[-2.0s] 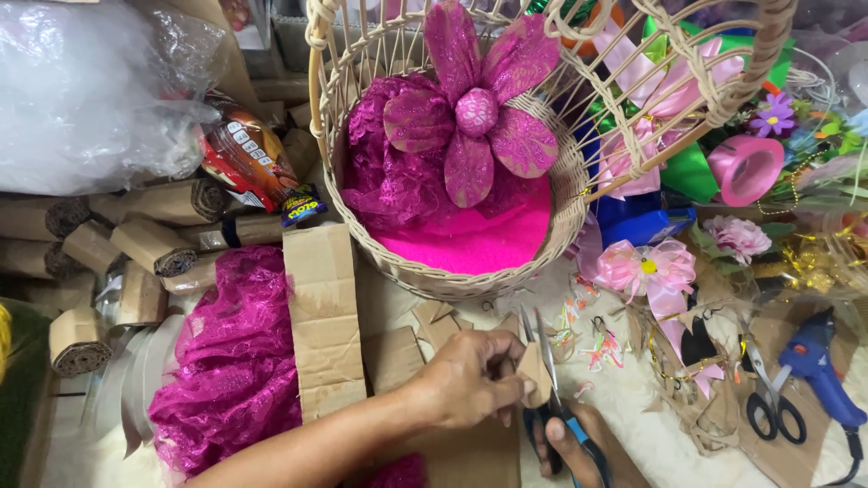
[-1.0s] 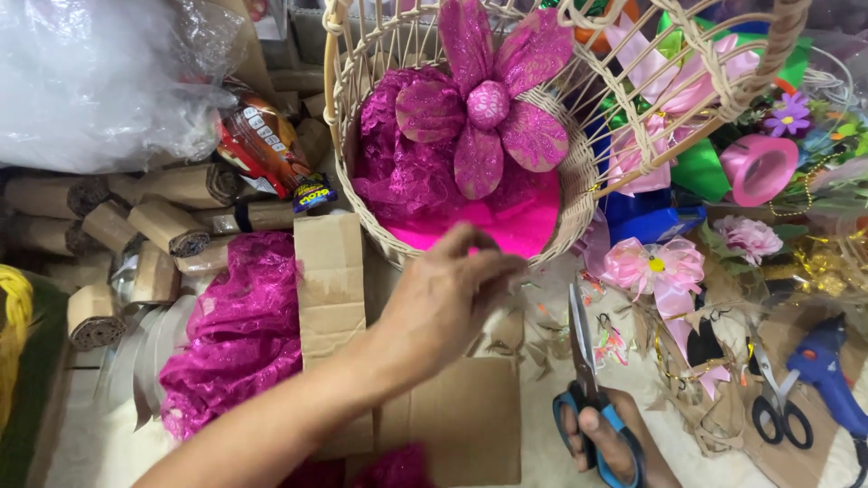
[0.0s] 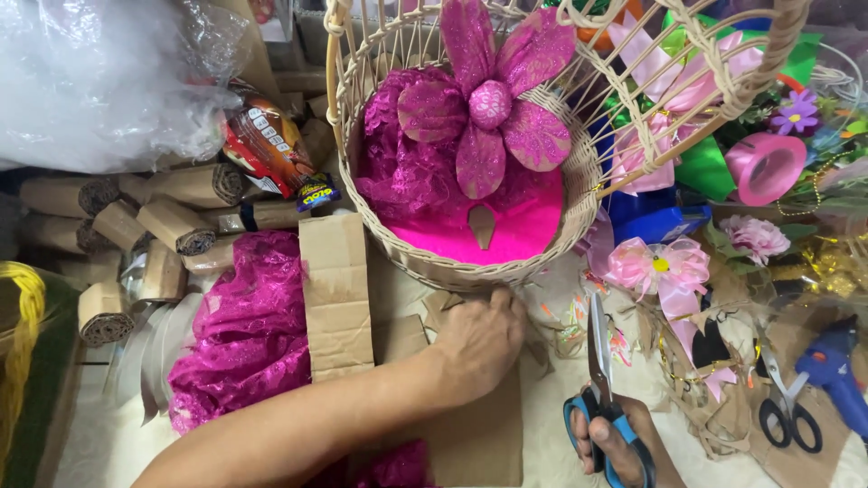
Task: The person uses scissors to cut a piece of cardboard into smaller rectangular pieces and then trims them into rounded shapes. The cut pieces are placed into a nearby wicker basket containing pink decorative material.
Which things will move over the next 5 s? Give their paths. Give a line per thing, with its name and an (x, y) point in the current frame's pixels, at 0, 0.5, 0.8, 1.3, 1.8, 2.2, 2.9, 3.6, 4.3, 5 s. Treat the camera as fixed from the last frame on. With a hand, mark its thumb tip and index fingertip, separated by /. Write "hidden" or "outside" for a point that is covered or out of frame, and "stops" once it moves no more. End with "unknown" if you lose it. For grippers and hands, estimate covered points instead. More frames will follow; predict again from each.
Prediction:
blue-handled scissors: (605, 399) (610, 398) (599, 392) (561, 389) (565, 393) (563, 389) (561, 394) (568, 393) stops
small rounded cardboard petal: (523, 319) (537, 308) (534, 314) (533, 346) (532, 350) (534, 350) (534, 364) (526, 331) (507, 236) (482, 220)
small wide cardboard piece: (454, 325) (454, 325) (454, 325) (454, 325) (454, 325) (454, 325) (454, 325) (454, 325) (454, 325) (472, 316)
left hand: (499, 330)/(512, 311) (525, 310)/(522, 298) (528, 316)/(515, 301) (526, 348)/(514, 333) (523, 349)/(513, 334) (525, 352)/(514, 339) (524, 359)/(515, 348) (521, 336)/(522, 297) (489, 241)/(495, 224) (440, 328)/(444, 331)
right hand: (595, 423)/(581, 432) (600, 421)/(584, 431) (593, 423)/(573, 423) (565, 428)/(548, 437) (556, 423)/(562, 430) (563, 430)/(552, 437) (557, 426)/(558, 436) (577, 441)/(547, 429) (574, 429)/(553, 423) (570, 434)/(537, 427)

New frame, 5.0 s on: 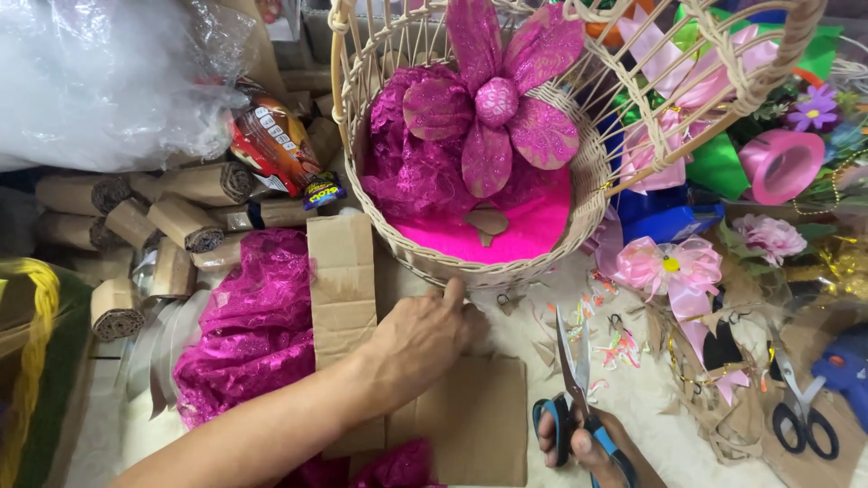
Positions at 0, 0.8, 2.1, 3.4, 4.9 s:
blue-handled scissors: (579, 399) (568, 393) (554, 388) (561, 395) (566, 394)
small wide cardboard piece: (479, 318) (501, 307) (525, 353) (518, 376) (517, 370)
left hand: (445, 329)/(449, 332) (509, 320)/(508, 299) (528, 354)/(522, 349) (513, 378)/(487, 375) (520, 380)/(498, 391)
right hand: (576, 439)/(542, 430) (567, 430)/(538, 428) (543, 418)/(536, 432) (562, 439)/(568, 440) (571, 439)/(563, 436)

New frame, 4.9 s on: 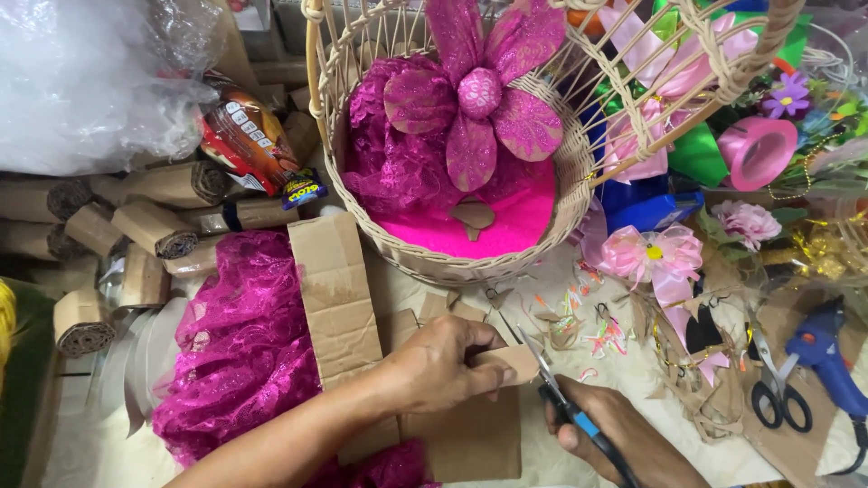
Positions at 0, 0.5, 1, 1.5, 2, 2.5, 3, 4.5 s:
blue-handled scissors: (555, 386) (557, 385) (554, 383) (551, 387) (559, 391) (563, 386) (543, 385) (550, 412)
small wide cardboard piece: (506, 366) (509, 368) (506, 365) (504, 366) (508, 347) (500, 351) (505, 360) (522, 397)
left hand: (509, 375)/(488, 387) (509, 377)/(493, 389) (509, 373)/(503, 380) (502, 381)/(493, 378) (513, 353)/(508, 355) (514, 371)/(505, 359) (511, 379)/(508, 372) (535, 405)/(528, 413)
right hand: (561, 432)/(553, 427) (574, 430)/(547, 434) (557, 422)/(564, 427) (551, 430)/(574, 427) (550, 422)/(578, 436) (557, 416)/(565, 417) (546, 428)/(553, 423) (553, 432)/(537, 455)

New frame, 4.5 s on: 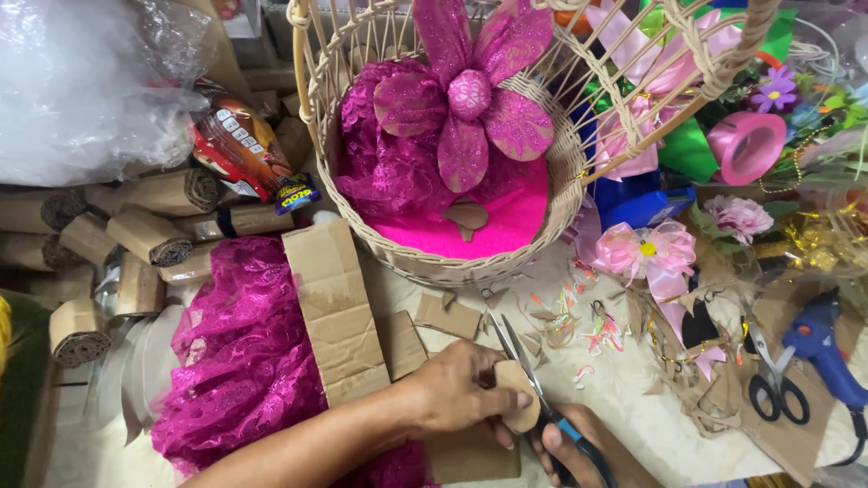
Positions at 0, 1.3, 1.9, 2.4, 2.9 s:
blue-handled scissors: (545, 409) (566, 399) (560, 395) (553, 403) (553, 401)
small wide cardboard piece: (517, 396) (498, 360) (495, 359) (504, 378) (506, 374)
left hand: (529, 403)/(522, 411) (489, 360)/(477, 369) (489, 359)/(478, 368) (501, 374)/(485, 385) (504, 370)/(487, 383)
right hand: (547, 430)/(533, 453) (561, 432)/(574, 423) (552, 430)/(596, 420) (536, 438)/(581, 424) (538, 425)/(582, 433)

